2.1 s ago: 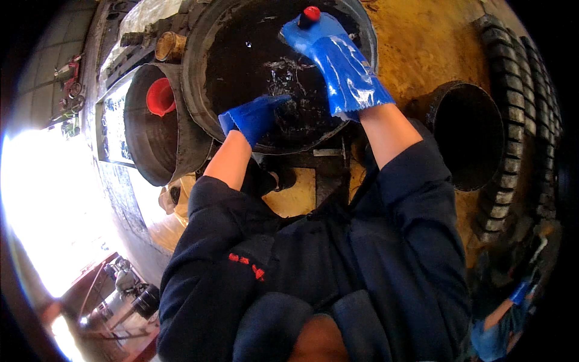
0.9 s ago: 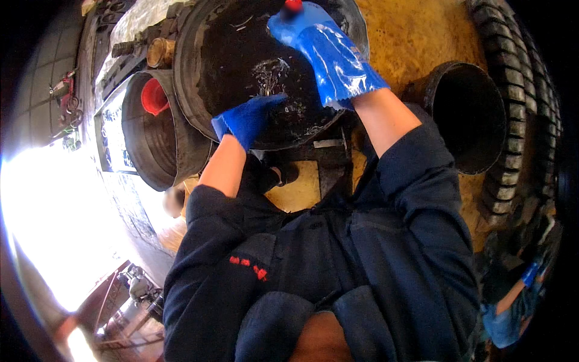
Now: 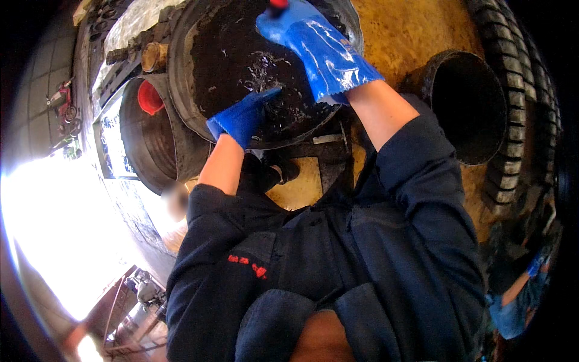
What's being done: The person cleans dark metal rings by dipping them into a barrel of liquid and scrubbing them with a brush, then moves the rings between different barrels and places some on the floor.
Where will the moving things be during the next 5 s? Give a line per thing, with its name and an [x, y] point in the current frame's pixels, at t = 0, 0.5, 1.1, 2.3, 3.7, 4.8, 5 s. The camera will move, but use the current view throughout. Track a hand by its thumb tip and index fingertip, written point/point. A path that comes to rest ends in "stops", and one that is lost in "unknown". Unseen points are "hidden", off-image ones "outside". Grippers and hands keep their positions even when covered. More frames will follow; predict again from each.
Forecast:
red-handled brush: [278, 6] [275, 4] [277, 52] [317, 74] [287, 93] [288, 89] [282, 94]
bunch of dark metal rings: [268, 81] [270, 83] [217, 70] [269, 110] [245, 111] [244, 108] [243, 115]
left hand: [271, 85]/[277, 83] [278, 87]/[280, 82] [196, 77]/[207, 72] [264, 124]/[259, 111] [236, 111]/[241, 113] [236, 107]/[245, 110] [244, 103]/[253, 104]
right hand: [264, 17]/[279, 20] [260, 19]/[273, 20] [264, 68]/[272, 59] [312, 81]/[318, 75] [299, 100]/[297, 88] [295, 98]/[296, 88] [290, 98]/[296, 90]

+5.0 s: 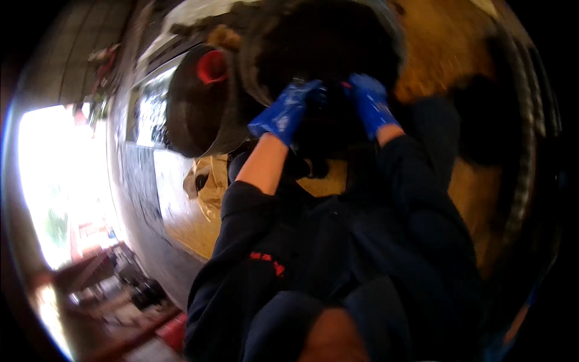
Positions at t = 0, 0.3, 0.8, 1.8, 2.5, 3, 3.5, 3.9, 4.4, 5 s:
red-handled brush: [346, 86] [363, 86] [374, 82] [388, 89] [367, 84] [359, 92] hidden hidden hidden hidden
bunch of dark metal rings: [309, 92] [241, 64] [239, 198] [240, 195] [240, 195] [240, 195] hidden hidden hidden hidden
left hand: [319, 77]/[324, 83] [239, 72]/[242, 68] [226, 194]/[229, 186] [155, 128]/[157, 121] [204, 41]/[217, 37] [341, 86]/[341, 84] [334, 77]/[338, 74] [331, 69]/[344, 73] [333, 82]/[339, 85] [348, 69]/[363, 80]
right hand: [352, 89]/[357, 86] [360, 87]/[365, 86] [366, 86]/[374, 82] [376, 94]/[380, 91] [359, 87]/[365, 85] [354, 101]/[353, 93] [334, 78]/[334, 72] [317, 95]/[316, 85] [322, 100]/[320, 88] [346, 94]/[339, 86]

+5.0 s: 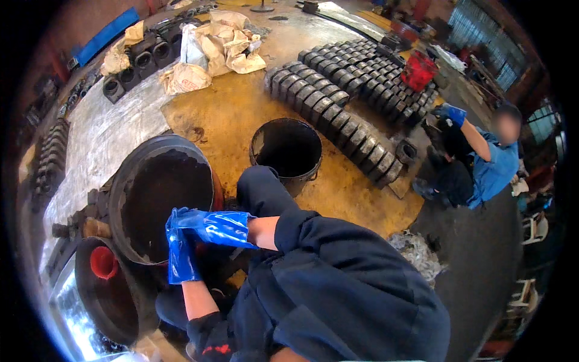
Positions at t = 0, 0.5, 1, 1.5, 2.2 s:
left hand: [172, 210]/[185, 210] [156, 234]/[160, 227] [157, 236]/[167, 228] [155, 238]/[165, 230] [152, 239]/[163, 230]
right hand: [177, 225]/[172, 225] [195, 225]/[191, 231] [313, 225]/[255, 203] [263, 279]/[268, 255] [234, 262]/[241, 258]

